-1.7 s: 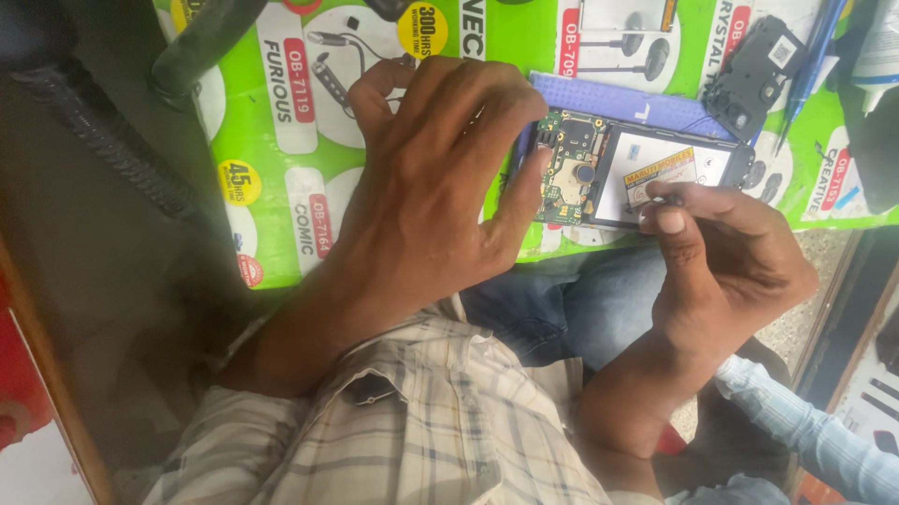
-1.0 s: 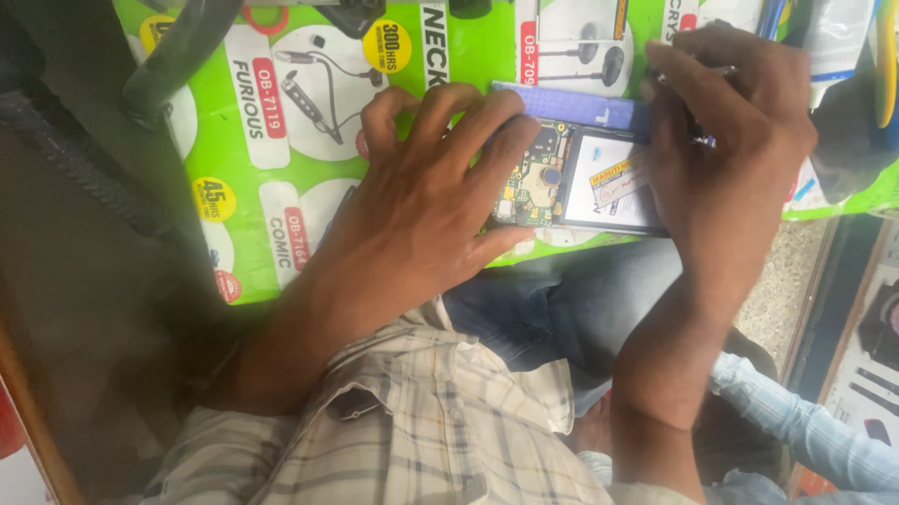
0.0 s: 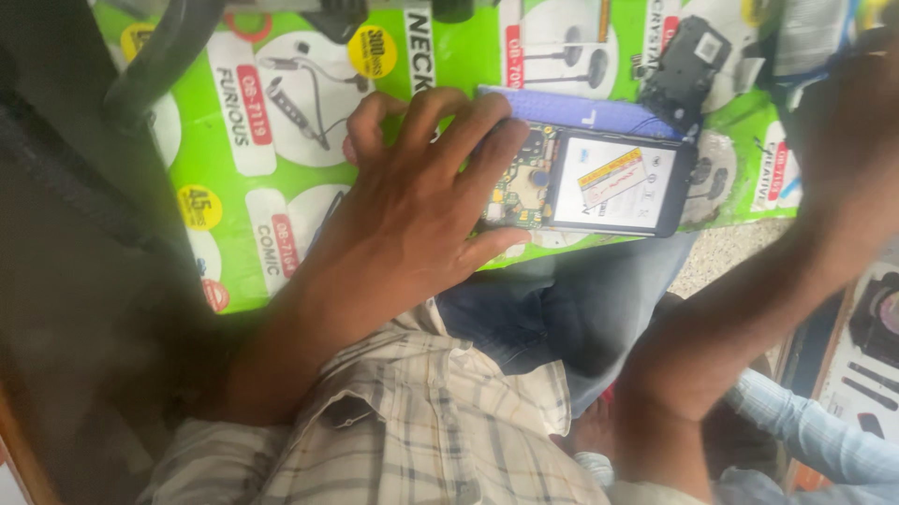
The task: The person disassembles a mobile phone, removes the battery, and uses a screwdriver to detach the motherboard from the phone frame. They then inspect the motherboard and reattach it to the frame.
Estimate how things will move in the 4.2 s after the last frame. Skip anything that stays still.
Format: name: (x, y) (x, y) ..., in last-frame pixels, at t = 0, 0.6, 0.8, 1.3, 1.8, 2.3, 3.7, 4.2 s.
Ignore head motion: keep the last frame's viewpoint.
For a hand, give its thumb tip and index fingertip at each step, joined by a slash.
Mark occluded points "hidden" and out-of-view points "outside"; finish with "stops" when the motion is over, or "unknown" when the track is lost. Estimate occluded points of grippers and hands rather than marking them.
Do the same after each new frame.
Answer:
blue precision screwdriver: (754, 87) (762, 186) (757, 208) (672, 191) (668, 188) (631, 223) (654, 228) (653, 225)
opened phone frame with battery: (590, 181) (586, 176) (591, 174) (589, 159) (590, 162) (587, 177) (591, 173) (596, 172)
right hand: (793, 75)/(802, 61) (698, 199)/(789, 193) (684, 205)/(811, 205) (643, 183)/(772, 190) (633, 178)/(754, 183) (600, 221)/(720, 217) (605, 238)/(727, 234) (608, 231)/(714, 214)

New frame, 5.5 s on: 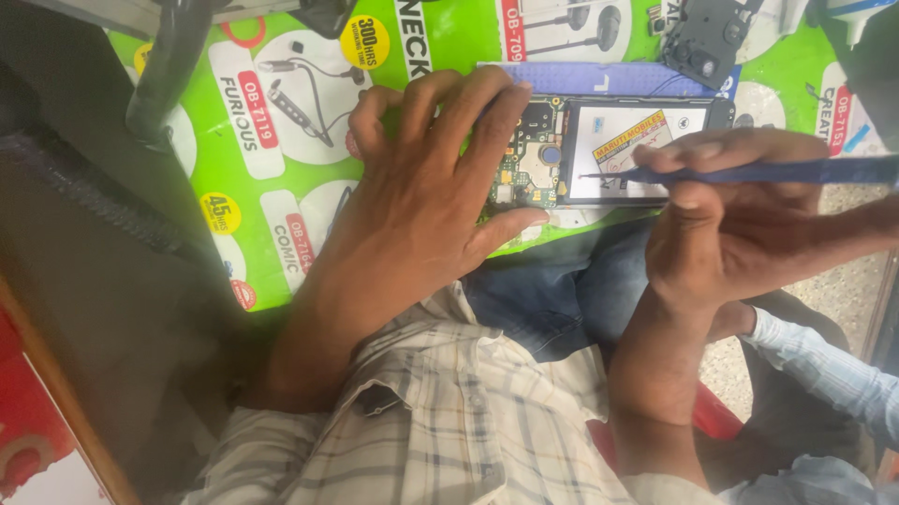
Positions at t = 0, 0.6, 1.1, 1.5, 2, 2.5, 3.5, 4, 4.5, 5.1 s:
blue precision screwdriver: (751, 173) (885, 69) (800, 147) (596, 68) (587, 46) (575, 50) (513, 53) (554, 121) (532, 129) (622, 96)
opened phone frame with battery: (607, 150) (618, 150) (608, 153) (582, 156) (577, 167) (579, 164) (588, 167) (579, 188) (573, 191) (569, 156)
left hand: (538, 226)/(514, 94) (543, 226)/(522, 93) (536, 223)/(511, 92) (521, 229)/(496, 98) (519, 230)/(497, 96) (522, 230)/(496, 99) (527, 230)/(497, 97) (526, 227)/(495, 96) (526, 228)/(495, 99) (524, 232)/(493, 103)
right hand: (699, 170)/(895, 172) (806, 83)/(857, 62) (803, 79)/(824, 58) (538, 207)/(552, 95) (565, 129)/(556, 96) (577, 128)/(558, 113) (572, 116)/(549, 111) (605, 174)/(547, 163) (608, 186)/(546, 168) (598, 188)/(602, 169)

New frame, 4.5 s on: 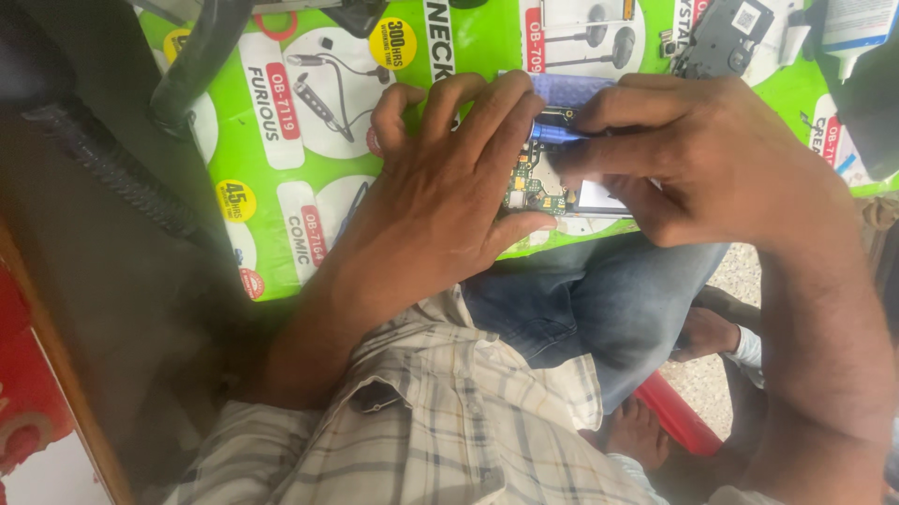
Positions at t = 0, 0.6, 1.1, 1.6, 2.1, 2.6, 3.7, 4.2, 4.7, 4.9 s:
blue precision screwdriver: (559, 133) (651, 106) (574, 158) (550, 195) (594, 143) (647, 79) (677, 85) (763, 190) (753, 173) (749, 161)
opened phone frame with battery: (598, 194) (596, 160) (627, 134) (616, 131) (612, 171) (601, 170) (610, 173) stops
right hand: (628, 192)/(571, 171) (620, 193)/(629, 174) (599, 228)/(585, 187) (574, 227)/(562, 209) (727, 96)/(725, 93) (626, 158)/(604, 121) (636, 145)/(620, 129) (723, 188)/(794, 182) (772, 173)/(895, 132) (730, 164)/(867, 146)

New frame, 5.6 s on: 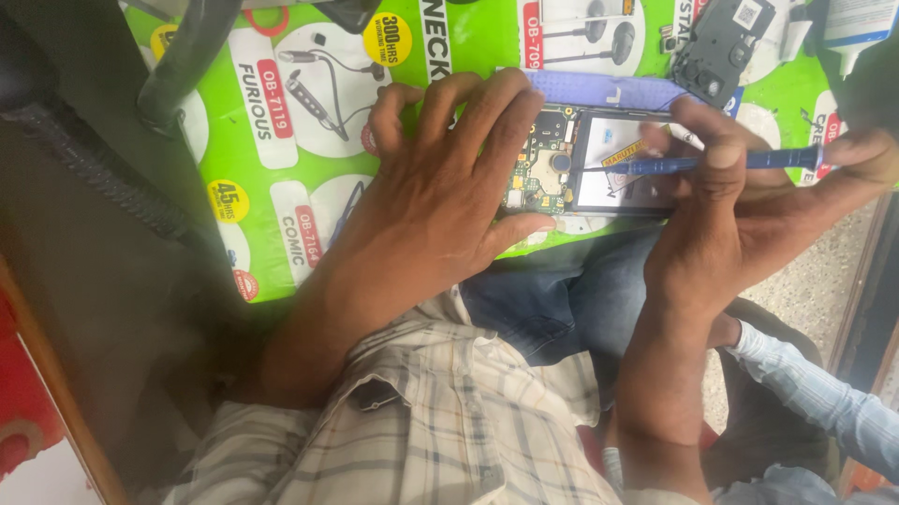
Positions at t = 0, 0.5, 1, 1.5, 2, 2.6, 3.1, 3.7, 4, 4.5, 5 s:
blue precision screwdriver: (705, 163) (690, 169) (697, 164) (754, 110) (645, 52) (619, 47) (596, 43) (603, 42) (599, 44) (601, 43) (595, 50)
left hand: (547, 232)/(532, 97) (548, 229)/(537, 96) (550, 222)/(537, 102) (553, 244)/(534, 112) (553, 243)/(557, 142) (550, 245)/(554, 147) stops
right hand: (724, 142)/(799, 153) (711, 157)/(782, 162) (731, 156)/(799, 154) (828, 61)/outside outside outside outside outside outside outside outside

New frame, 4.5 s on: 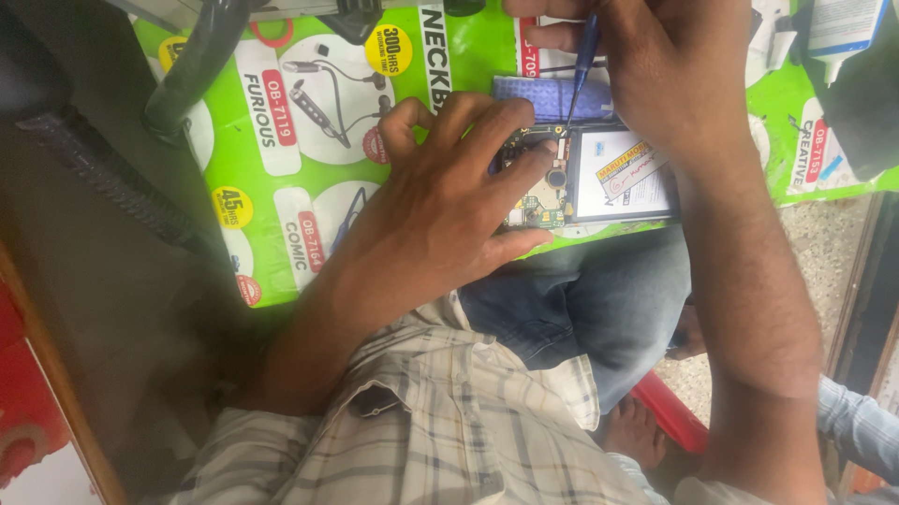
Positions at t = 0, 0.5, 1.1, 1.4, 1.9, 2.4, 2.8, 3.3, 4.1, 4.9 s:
blue precision screwdriver: (586, 55) (580, 60) (586, 58) (587, 56) (582, 60) (588, 59) (589, 60) (591, 52) (591, 58) (604, 56)
left hand: (541, 250)/(544, 154) (541, 250)/(546, 157) (538, 250)/(544, 155) (539, 251)/(542, 155) (538, 250)/(540, 155) (540, 253)/(546, 156) (540, 252)/(547, 156) (539, 251)/(544, 156) (543, 255)/(547, 136) (539, 252)/(535, 130)

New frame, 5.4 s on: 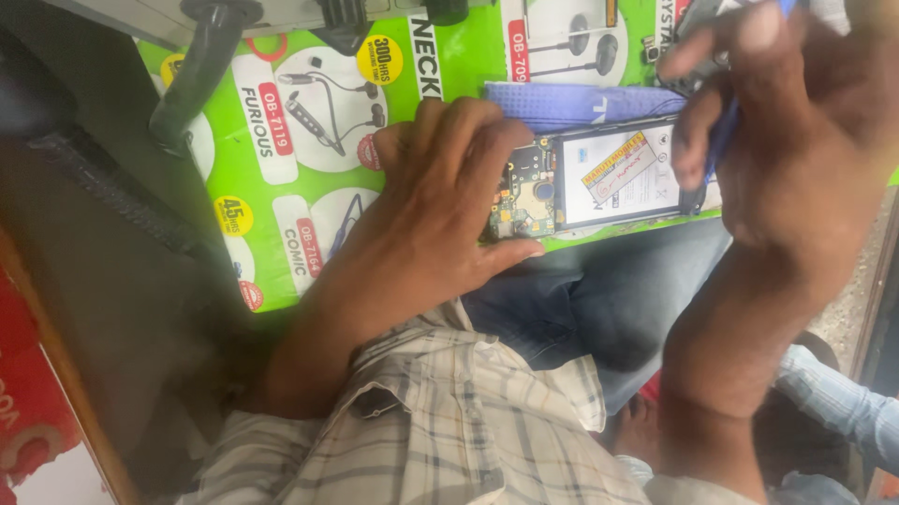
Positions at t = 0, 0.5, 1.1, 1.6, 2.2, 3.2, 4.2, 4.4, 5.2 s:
blue precision screwdriver: (725, 126) (705, 70) (544, 73) (563, 63) (584, 50) stops
phone motherboard: (525, 189) (513, 199) (552, 152) (658, 126) (571, 152) (594, 129) (631, 32) (627, 43) outside
opened phone frame with battery: (596, 178) (559, 168) stops
metal tweezers: hidden hidden hidden hidden hidden outside outside outside (769, 61)
left hand: (535, 258)/(525, 134) (516, 182)/(513, 132) (536, 135)/(541, 80) (621, 170)/(626, 181) (605, 337)/(625, 33) (572, 132)/(557, 104) (612, 52)/(596, 5) (609, 57)/(599, 11) (635, 98)/(673, 59)
right hand: (754, 36)/(759, 8) (739, 122)/(763, 74) (608, 109)/(605, 80) (765, 126)/(702, 74) (605, 173)/(565, 178) outside (694, 20)/outside (701, 13)/outside (814, 31)/(780, 34)

